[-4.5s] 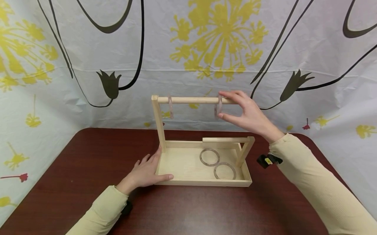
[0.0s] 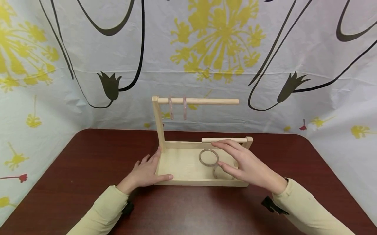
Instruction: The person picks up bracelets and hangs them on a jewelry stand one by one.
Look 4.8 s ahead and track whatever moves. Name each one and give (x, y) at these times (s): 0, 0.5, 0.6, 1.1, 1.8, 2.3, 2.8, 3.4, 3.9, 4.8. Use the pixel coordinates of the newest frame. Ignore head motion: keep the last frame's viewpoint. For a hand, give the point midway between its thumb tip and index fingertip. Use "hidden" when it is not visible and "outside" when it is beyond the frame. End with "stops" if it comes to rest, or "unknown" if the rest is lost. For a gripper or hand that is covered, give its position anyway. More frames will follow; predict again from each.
translucent pink bangle: (209, 157) (209, 157) (209, 157) (209, 157) (208, 158) (203, 160) (192, 163) (191, 164) (191, 164) (186, 164)
right hand: (218, 153) (218, 161) (217, 163) (211, 167) (203, 168) (194, 171) (182, 173) (192, 164) (190, 166) (185, 165)

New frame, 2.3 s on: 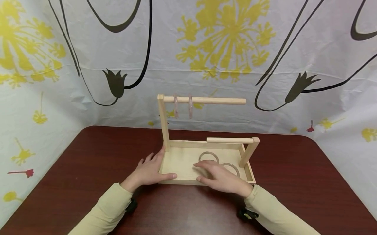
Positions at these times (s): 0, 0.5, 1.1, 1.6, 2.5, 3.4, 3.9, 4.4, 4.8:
translucent pink bangle: (208, 160) (197, 162) (196, 164) (195, 164) (190, 164) (189, 165) (192, 166) (198, 167) (202, 168)
right hand: (198, 171) (186, 173) (197, 164) (194, 166) (189, 165) (188, 163) (190, 163) (197, 166) (200, 168)

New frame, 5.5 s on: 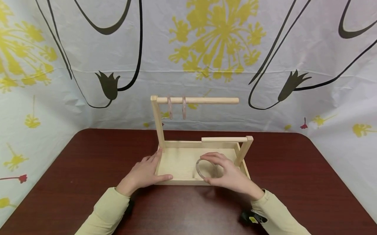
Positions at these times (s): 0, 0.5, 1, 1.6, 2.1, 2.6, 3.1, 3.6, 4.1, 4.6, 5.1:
translucent pink bangle: (207, 168) (215, 166) (223, 163) (231, 153) (235, 146) (239, 137) (241, 123) (241, 108) (226, 103) (211, 104) (203, 107)
right hand: (206, 169) (213, 167) (221, 163) (231, 155) (236, 148) (240, 136) (241, 123) (241, 107) (226, 99) (216, 102) (207, 104)

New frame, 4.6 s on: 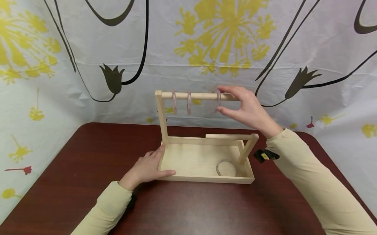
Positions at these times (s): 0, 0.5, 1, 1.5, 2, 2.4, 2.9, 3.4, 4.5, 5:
translucent pink bangle: (217, 101) (208, 103) (201, 104) stops
right hand: (222, 99) (212, 100) (204, 101) (210, 106) (226, 125) (228, 141) (228, 152) (225, 163) (222, 169) (216, 172)

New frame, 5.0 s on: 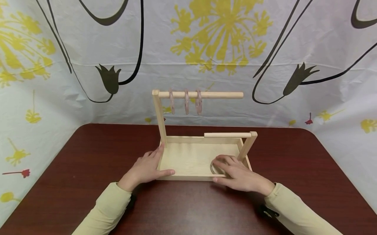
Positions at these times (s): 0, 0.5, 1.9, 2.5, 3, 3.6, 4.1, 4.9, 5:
translucent pink bangle: (220, 167) (210, 166) (189, 161) (187, 159) (185, 163) (184, 162) (188, 162) (201, 166) (204, 166)
right hand: (216, 171) (205, 168) (187, 162) (186, 162) (184, 162) (185, 161) (187, 162) (200, 166) (203, 166)

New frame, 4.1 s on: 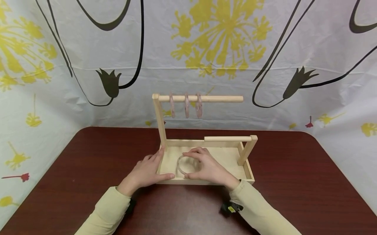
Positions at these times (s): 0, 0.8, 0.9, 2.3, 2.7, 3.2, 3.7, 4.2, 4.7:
translucent pink bangle: (188, 166) (201, 169) (204, 170) (238, 151) (242, 138) (244, 117) (241, 105) (233, 105) (224, 105)
right hand: (187, 165) (200, 169) (203, 170) (238, 151) (242, 137) (244, 117) (241, 104) (234, 103) (227, 102)

